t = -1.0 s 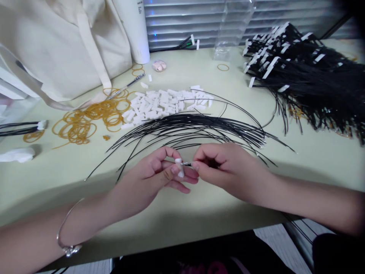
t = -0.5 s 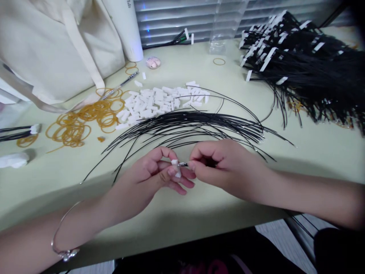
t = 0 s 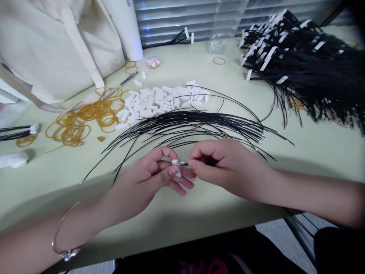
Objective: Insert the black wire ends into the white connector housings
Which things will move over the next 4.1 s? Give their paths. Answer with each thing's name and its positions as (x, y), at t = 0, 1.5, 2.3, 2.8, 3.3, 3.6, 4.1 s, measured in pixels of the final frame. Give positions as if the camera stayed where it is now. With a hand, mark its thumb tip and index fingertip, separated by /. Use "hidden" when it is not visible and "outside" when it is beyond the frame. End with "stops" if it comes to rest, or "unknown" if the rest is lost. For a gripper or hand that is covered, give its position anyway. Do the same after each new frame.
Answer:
white connector housing: (177, 167) (176, 168) (177, 169) (177, 173) (176, 167) (181, 177) (182, 178)
small bunch of black wires: (184, 164) (183, 165) (183, 165) (183, 171) (273, 169) (250, 200) (248, 208)
single black wire: (231, 100) (231, 100) (231, 100) (231, 100) (231, 100) (236, 96) (256, 39)
left hand: (182, 168)/(177, 167) (182, 169)/(177, 169) (184, 170)/(178, 170) (184, 174)/(176, 178) (179, 168)/(177, 169) (181, 177)/(181, 179) (183, 178)/(183, 182)
right hand: (192, 167)/(198, 176) (190, 166)/(192, 175) (187, 167)/(190, 176) (186, 169)/(189, 182) unknown

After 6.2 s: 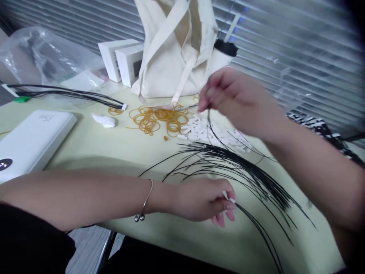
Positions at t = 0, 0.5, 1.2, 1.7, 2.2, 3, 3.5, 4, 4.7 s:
white connector housing: (232, 202) (221, 178) (224, 176) (225, 177) (225, 178) (223, 179) (223, 176) (225, 179) (224, 179)
small bunch of black wires: (262, 231) (289, 221) (236, 186) (236, 187) (234, 188) (228, 186) (234, 183) (231, 185) (229, 187)
small bunch of black wires: (216, 135) (343, 169) (241, 187) (241, 188) (238, 187) (234, 181) (240, 182) (248, 190) (247, 190)
left hand: (234, 206)/(231, 204) (226, 175)/(220, 176) (229, 174)/(223, 173) (228, 176)/(224, 175) (228, 177)/(225, 177) (228, 180)/(225, 179) (227, 175)/(222, 174) (230, 178)/(226, 178) (229, 179)/(224, 179)
right hand: (211, 88)/(211, 96) (289, 176)/(281, 180) (244, 188)/(250, 184) (243, 189)/(249, 185) (240, 190)/(244, 185) (237, 183)/(239, 183) (248, 178)/(241, 181) (236, 185)/(237, 187) (235, 186)/(239, 186)

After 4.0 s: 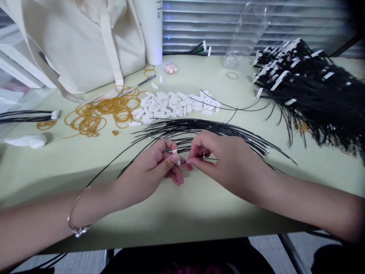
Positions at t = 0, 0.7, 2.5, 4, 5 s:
white connector housing: (176, 157) (177, 158) (180, 169) (175, 159) (180, 160)
small bunch of black wires: (184, 162) (183, 164) (209, 184) (220, 171) (193, 169)
small bunch of black wires: (206, 158) (205, 159) (207, 171) (220, 162) hidden
left hand: (182, 154)/(178, 156) (181, 155)/(177, 158) (182, 177)/(182, 170) (183, 163)/(178, 157) (188, 165)/(182, 159)
right hand: (193, 159)/(195, 159) (191, 161)/(196, 159) (182, 161)/(173, 137) unknown

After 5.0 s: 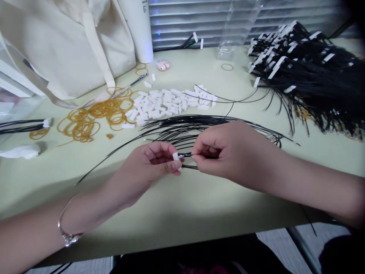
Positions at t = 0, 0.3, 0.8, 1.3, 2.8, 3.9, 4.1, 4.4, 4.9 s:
white connector housing: (177, 160) (177, 160) (178, 161) (180, 162) (180, 168) (190, 172) (179, 170) (167, 155) (173, 154)
small bunch of black wires: (191, 167) (191, 168) (192, 170) (203, 168) (197, 173) (211, 179) (202, 186) (194, 174) (183, 159)
small bunch of black wires: (187, 155) (187, 155) (185, 157) (186, 155) (186, 161) (208, 167) (198, 175) (192, 164) (184, 148)
single black wire: (114, 151) (114, 151) (114, 151) (114, 151) (114, 151) (105, 175) (91, 174) (174, 151) (191, 159)
left hand: (186, 164)/(179, 158) (184, 165)/(180, 160) (185, 169)/(178, 161) (182, 161)/(178, 159) (185, 169)/(178, 167) (188, 176)/(195, 175) (176, 170)/(187, 171) (173, 152)/(173, 155) (177, 152)/(180, 149)
right hand: (200, 156)/(203, 164) (200, 157)/(204, 165) (194, 157)/(198, 167) (191, 153)/(196, 159) (189, 155)/(192, 163) (89, 176)/(94, 173) (69, 167)/(79, 171) (152, 156)/(161, 158) (197, 157)/(207, 167)

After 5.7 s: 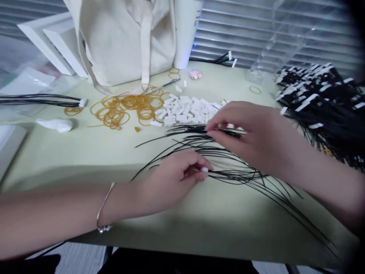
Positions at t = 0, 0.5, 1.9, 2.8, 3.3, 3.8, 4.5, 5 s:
white connector housing: (205, 171) (205, 173) (200, 161) stops
small bunch of black wires: (242, 181) (238, 183) (208, 169) hidden hidden hidden hidden hidden
small bunch of black wires: (240, 173) (238, 175) (210, 159) (208, 156) stops
small bunch of black wires: hidden (175, 127) (211, 171) (207, 166) stops
left hand: (205, 173)/(210, 172) (205, 177)/(212, 175) (208, 162)/(207, 156) stops
right hand: (208, 135)/(205, 137) (175, 123)/(175, 125) (220, 172)/(222, 182) (214, 168)/(215, 176) (211, 166)/(210, 171) (212, 165)/(209, 171) (213, 166)/(210, 172) (213, 166)/(214, 172)

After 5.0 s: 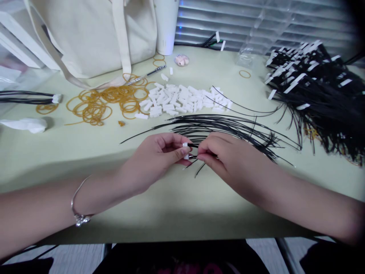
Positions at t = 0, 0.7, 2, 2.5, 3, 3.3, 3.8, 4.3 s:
left hand: (194, 150)/(192, 146) (193, 150)/(191, 146) (167, 102)/(170, 95) (183, 129)/(180, 129) (192, 154)/(193, 152) (195, 166)/(201, 152) (197, 208)/(214, 201) (196, 205)/(223, 189)

